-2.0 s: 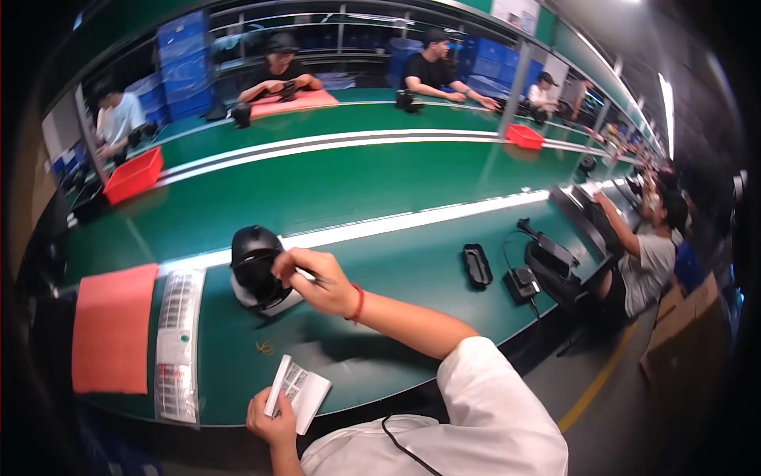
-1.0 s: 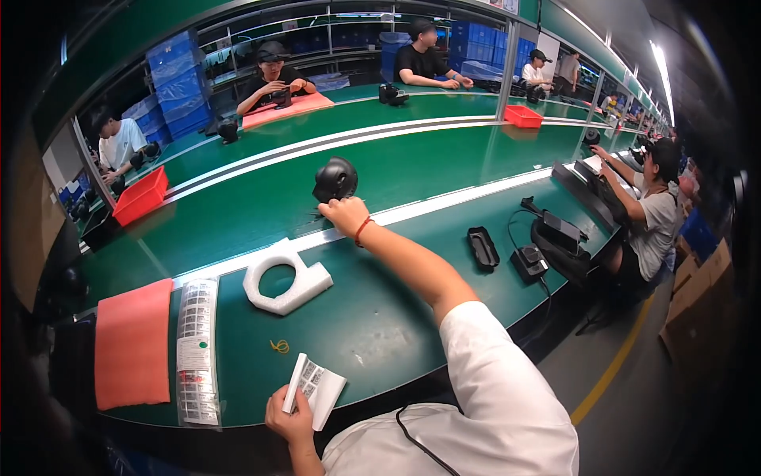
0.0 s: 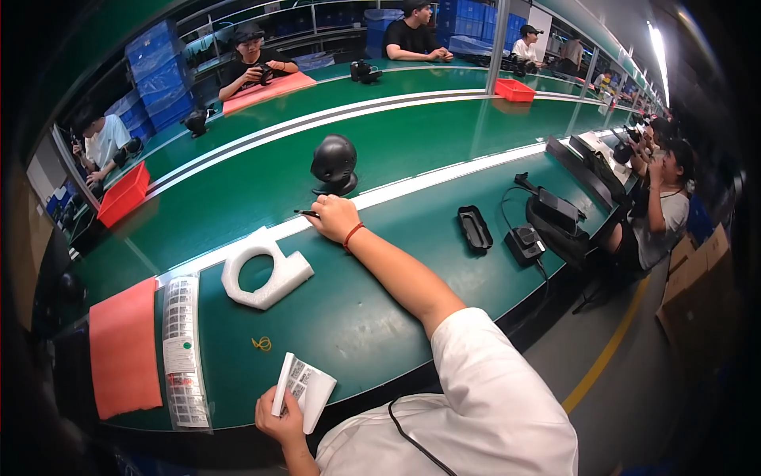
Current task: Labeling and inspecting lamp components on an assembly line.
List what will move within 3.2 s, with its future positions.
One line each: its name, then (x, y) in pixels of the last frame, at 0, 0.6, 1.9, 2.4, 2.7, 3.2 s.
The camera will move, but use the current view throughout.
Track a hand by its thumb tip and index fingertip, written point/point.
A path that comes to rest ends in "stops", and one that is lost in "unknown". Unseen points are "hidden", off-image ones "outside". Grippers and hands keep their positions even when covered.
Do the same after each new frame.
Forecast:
black round lamp housing: (334, 164) (350, 158) (386, 148) (408, 145) stops
black tweezers: (308, 213) (400, 166) (376, 178) stops
right hand: (308, 217)/(318, 213) (392, 153)/(376, 170) (363, 181)/(366, 170) stops

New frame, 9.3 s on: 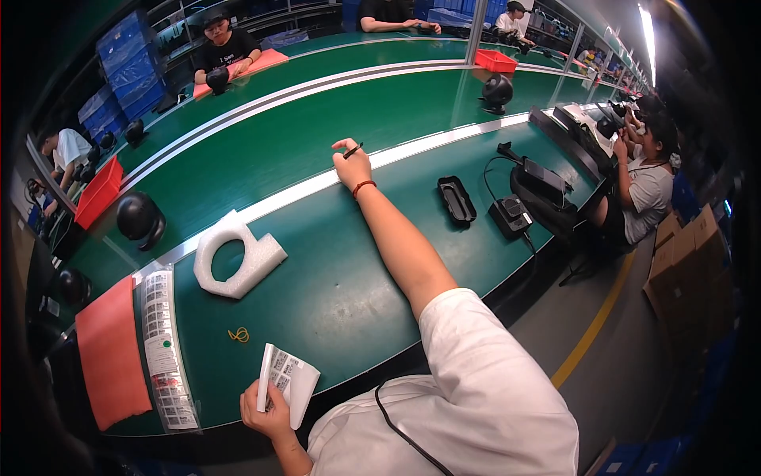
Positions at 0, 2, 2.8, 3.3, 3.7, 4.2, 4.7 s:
black tweezers: (352, 150) (351, 151) (350, 150) (347, 151) (373, 142) (398, 105) (286, 179)
right hand: (337, 156)/(335, 149) (337, 156)/(335, 149) (338, 156)/(336, 149) (334, 151)/(335, 146) (372, 126)/(370, 124) (387, 86)/(382, 77) (274, 182)/(276, 180)

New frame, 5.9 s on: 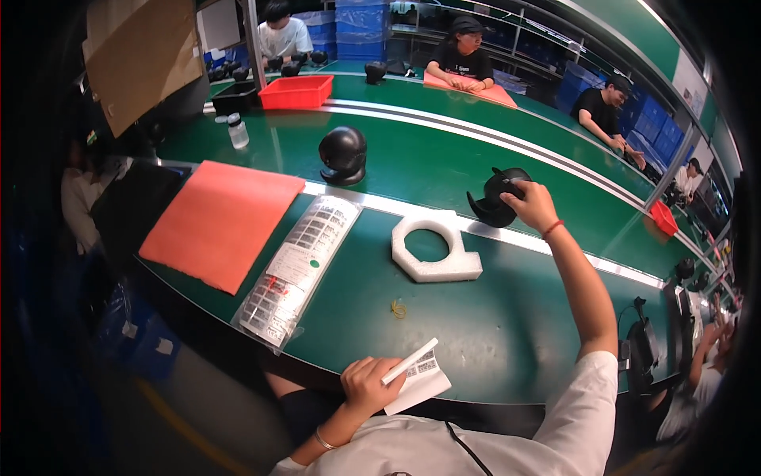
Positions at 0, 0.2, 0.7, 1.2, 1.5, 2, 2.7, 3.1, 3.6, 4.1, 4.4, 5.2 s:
black round lamp housing: (499, 198) (464, 209) (427, 229) (457, 183) stops
white label strip: (416, 375) (413, 374) (415, 322) (461, 244) (457, 250) (469, 239) (456, 257) (464, 257) (468, 245) (473, 228) (464, 238) (466, 241)
black tweezers: hidden hidden hidden (532, 261) (527, 248) (540, 243) (544, 257) (540, 257) (537, 255) (578, 247) (569, 232) (542, 259)
left hand: (400, 368)/(398, 363) (401, 366)/(399, 356) (405, 307)/(401, 301) (466, 218)/(462, 208) (473, 227)/(466, 217) (452, 215)/(456, 192) (453, 210)/(441, 209) (458, 224)/(460, 208) (460, 221)/(465, 206) (459, 211)/(465, 189) (459, 212)/(457, 193) (460, 221)/(467, 201)
right hand: (502, 196)/(510, 194) (481, 212)/(489, 206) (455, 258)/(460, 232) (494, 247)/(520, 207) (485, 250)/(502, 212) (496, 239)/(508, 212) (500, 239)/(511, 228) (501, 236)/(513, 232) (502, 234)/(512, 230) (600, 240)/(564, 217) (546, 247)/(556, 212) (512, 242)/(520, 230)

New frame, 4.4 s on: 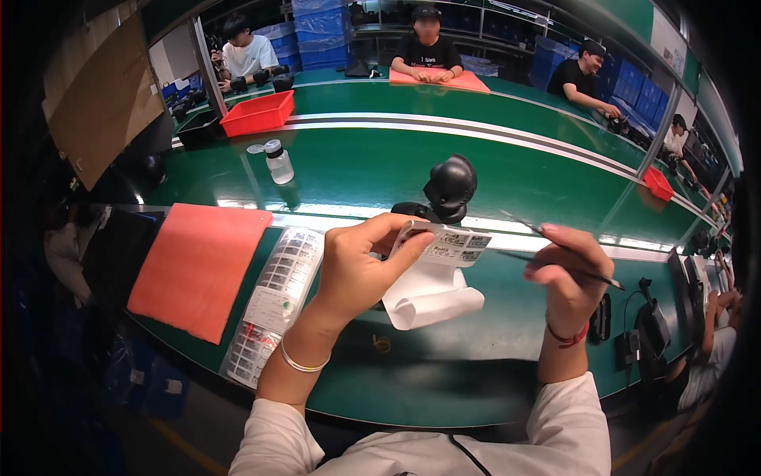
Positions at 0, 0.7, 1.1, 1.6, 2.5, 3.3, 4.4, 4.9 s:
black round lamp housing: (410, 212) (410, 212) (410, 212) (410, 212) (410, 212) (410, 212) (501, 188) (511, 209)
black round lamp housing: (451, 187) (451, 187) (451, 187) (451, 187) (451, 187) (451, 187) (451, 187) (580, 211)
white label strip: (436, 271) (439, 274) (403, 364) (397, 403) (396, 405) (396, 403) stops
black tweezers: (561, 256) (529, 291) (516, 320) (442, 338) (444, 327) (437, 323) hidden hidden
left hand: (427, 242)/(422, 220) (429, 252)/(435, 228) (397, 343)/(397, 319) (378, 390)/(374, 377) (377, 392)/(373, 378) (377, 389)/(373, 376) (368, 384)/(364, 372) (369, 383)/(365, 372)
right hand: (533, 277)/(544, 231) (492, 272)/(500, 261) (503, 308)/(502, 307) (443, 329)/(432, 320) (442, 316)/(432, 309) (429, 317)/(430, 309) (496, 212)/(494, 206) (567, 228)/(566, 229)

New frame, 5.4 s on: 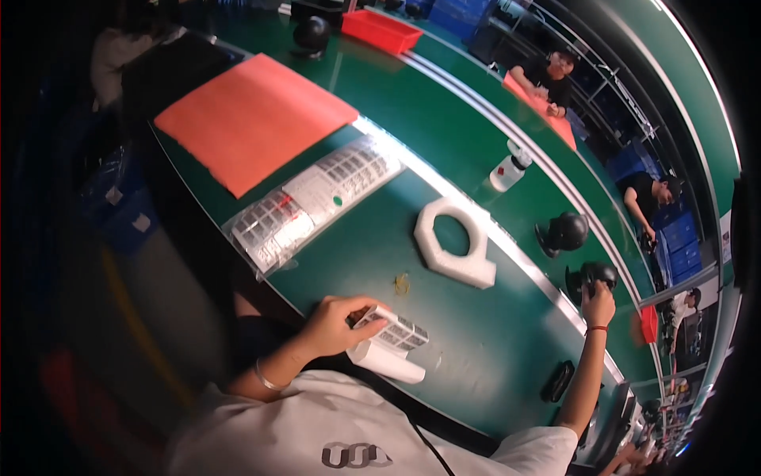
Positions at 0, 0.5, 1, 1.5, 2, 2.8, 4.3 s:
black round lamp housing: (591, 282) (482, 236) (468, 231) stops
white label strip: (390, 343) (390, 341) (397, 343) (387, 340) (391, 327) (394, 336) (394, 337)
black tweezers: hidden hidden (452, 340) (472, 325) (452, 336) (455, 351) (459, 307)
left hand: (384, 324)/(383, 309) (379, 322)/(380, 307) (385, 310)/(377, 314) (386, 314)/(384, 307) (384, 305)/(383, 288) (391, 317)/(388, 275) (390, 322)/(393, 288)
right hand: (587, 286)/(594, 287) (503, 265)/(512, 251) (422, 331)/(431, 316) (471, 305)/(454, 302) (438, 334)/(438, 316) (441, 348)/(442, 340) (457, 304)/(455, 288)

